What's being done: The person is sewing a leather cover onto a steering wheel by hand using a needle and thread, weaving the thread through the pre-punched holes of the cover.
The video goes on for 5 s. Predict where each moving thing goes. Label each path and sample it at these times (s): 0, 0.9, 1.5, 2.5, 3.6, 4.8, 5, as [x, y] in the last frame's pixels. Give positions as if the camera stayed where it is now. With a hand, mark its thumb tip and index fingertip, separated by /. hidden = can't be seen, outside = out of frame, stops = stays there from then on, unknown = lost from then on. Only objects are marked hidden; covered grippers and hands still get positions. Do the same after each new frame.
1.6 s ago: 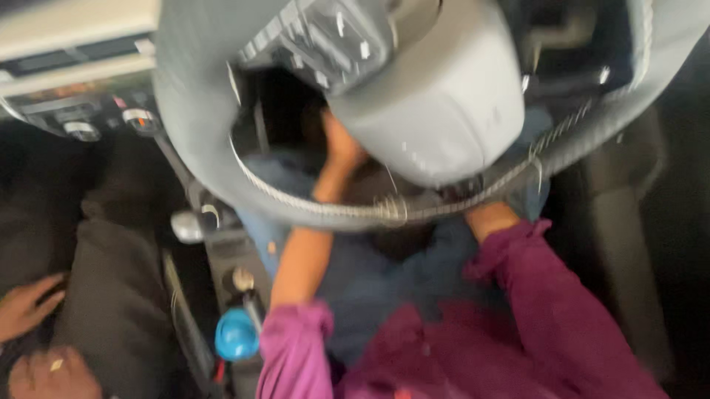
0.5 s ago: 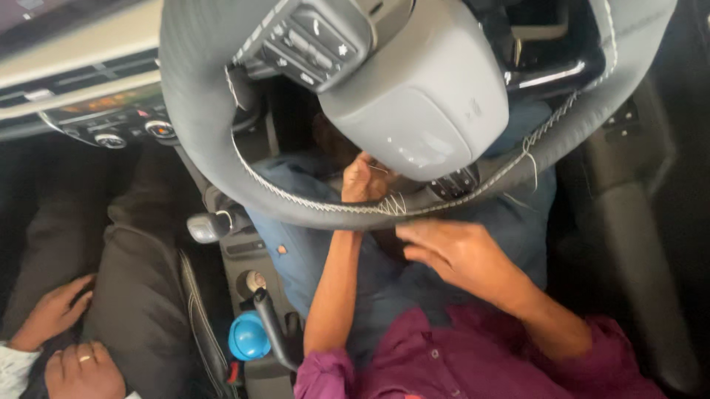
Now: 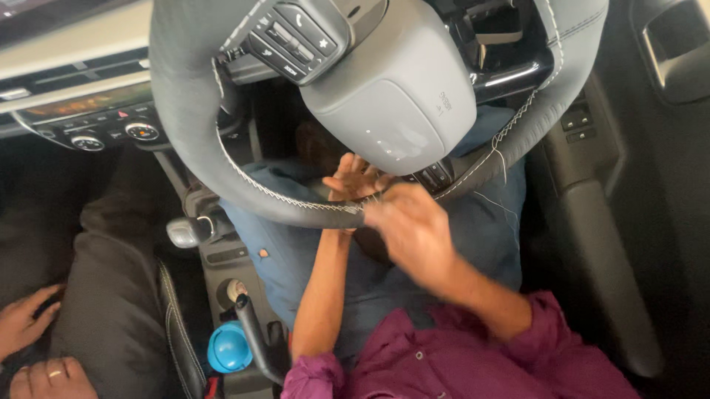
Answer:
white sewing thread: [366, 201] [367, 204] [375, 211] [379, 223] [371, 214] [366, 214] [360, 214]
metal sewing needle: [373, 188] [398, 226] [385, 225] hidden hidden hidden hidden
left hand: [332, 181]/[368, 166] [331, 177]/[344, 172] [383, 202]/[386, 183] [366, 187]/[372, 204] [384, 209]/[389, 189] [369, 217]/[368, 201] [364, 226]/[366, 202]
right hand: [372, 219]/[362, 211] [391, 232]/[395, 232] [377, 235]/[393, 219] [380, 208]/[382, 203] [372, 189]/[372, 185] [364, 190]/[361, 186] [362, 193]/[355, 182]

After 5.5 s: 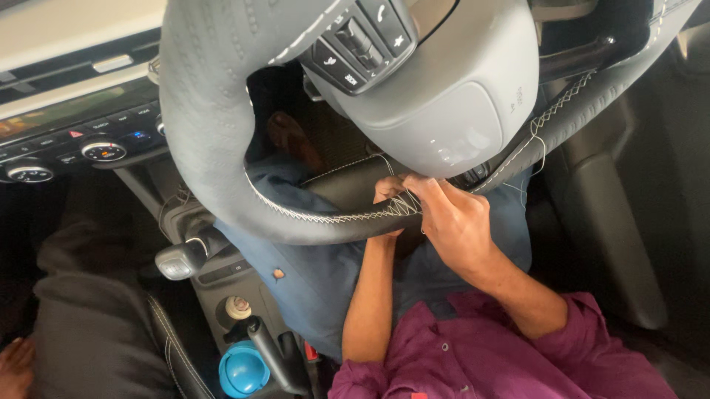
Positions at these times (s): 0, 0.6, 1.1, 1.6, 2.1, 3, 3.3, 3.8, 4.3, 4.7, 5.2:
white sewing thread: [402, 201] [397, 203] [410, 206] [410, 209] [409, 209] [415, 207] [407, 202] [418, 202] [401, 193] stops
left hand: [406, 199]/[405, 192] [407, 194]/[406, 192] [407, 207]/[403, 180] [413, 179]/[406, 180] [412, 180]/[405, 183] [426, 185]/[415, 185] [420, 177]/[418, 177] [382, 151]/[387, 153] [376, 132]/[368, 115] [361, 119]/[356, 115] [383, 137]/[382, 127]
right hand: [426, 188]/[413, 178] [416, 187]/[405, 174] [427, 198]/[420, 192] [423, 205]/[421, 199] [422, 207]/[422, 204] [426, 185]/[427, 182] [416, 189]/[413, 181] [405, 216]/[414, 213] [400, 134]/[407, 128] [387, 149]/[393, 137] [394, 139]/[400, 124]

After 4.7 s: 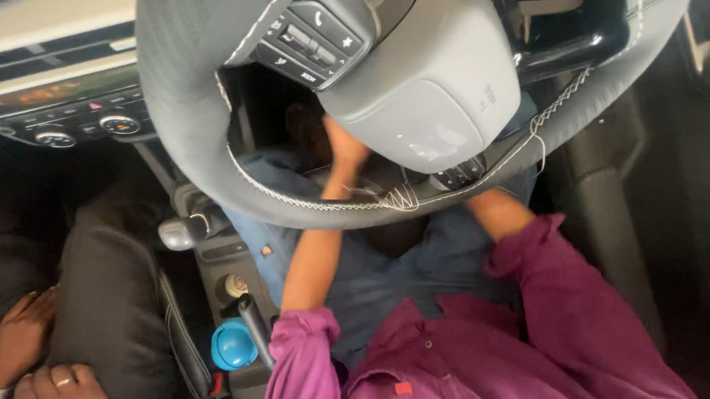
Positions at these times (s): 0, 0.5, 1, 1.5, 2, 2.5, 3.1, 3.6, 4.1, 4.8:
white sewing thread: [405, 194] [402, 192] [409, 189] [398, 201] [412, 197] [421, 205] [422, 198] [416, 199] [412, 196] [416, 201]
metal sewing needle: hidden hidden hidden [393, 165] [426, 219] [435, 214] [458, 206] [439, 190] hidden hidden
left hand: [373, 117]/[369, 112] [392, 136]/[393, 126] [373, 127]/[374, 117] [372, 153]/[399, 123] [381, 165]/[414, 147] [419, 178]/[427, 172] [416, 162]/[414, 136] [432, 175]/[435, 170] [400, 188]/[422, 183] [413, 178]/[423, 175]
right hand: [399, 149]/[406, 138] [407, 140]/[414, 126] [424, 203]/[424, 182] [408, 200]/[409, 161] [436, 231]/[440, 223] [440, 220]/[445, 216] [453, 213]/[467, 203] [445, 202]/[443, 195] [438, 188]/[439, 181] [434, 189]/[434, 178]

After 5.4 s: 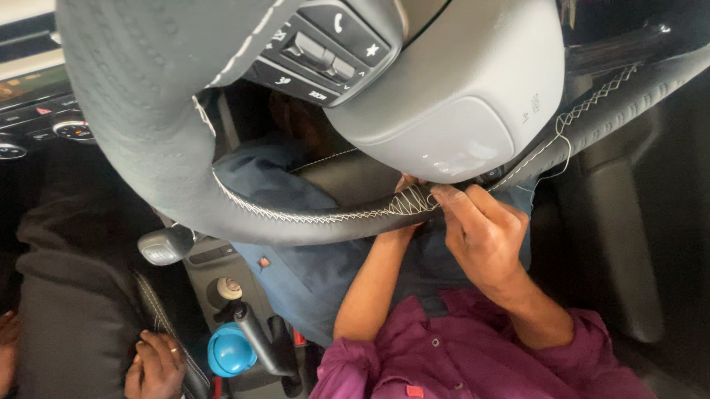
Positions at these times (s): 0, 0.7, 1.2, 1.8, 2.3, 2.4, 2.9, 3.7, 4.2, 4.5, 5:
white sewing thread: [416, 199] [417, 203] [414, 204] [419, 184] [413, 187] [409, 192] [409, 173] [399, 173] [404, 181] [397, 184] [422, 204]
left hand: [421, 178]/[426, 177] [427, 177]/[426, 179] [426, 173]/[421, 178] [375, 130]/[382, 115] [340, 84]/[339, 76] [349, 91]/[346, 86] [336, 81]/[332, 79] [297, 78]/[296, 80] [371, 98]/[364, 88] [360, 106]/[353, 96] [390, 172]/[397, 117]
right hand: [443, 195]/[437, 186] [447, 197]/[432, 182] [438, 216]/[429, 195] [431, 212]/[429, 213] [422, 147]/[421, 147] [424, 138]/[423, 136] [422, 130]/[423, 122] [412, 115]/[415, 94] [411, 127]/[412, 100] [416, 177]/[410, 147] [437, 227]/[440, 185]

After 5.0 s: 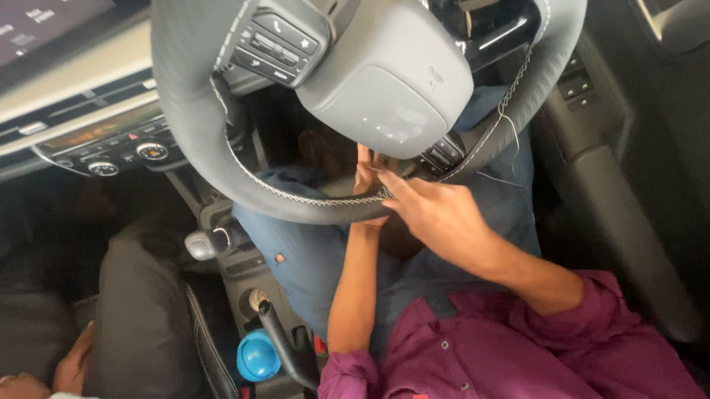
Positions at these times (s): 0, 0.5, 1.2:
metal sewing needle: [374, 168] [376, 214] [410, 186]
left hand: [359, 169]/[367, 129] [354, 187]/[380, 157] [404, 181]/[408, 157]
right hand: [390, 202]/[384, 164] [393, 218]/[395, 211] [410, 196]/[416, 193]

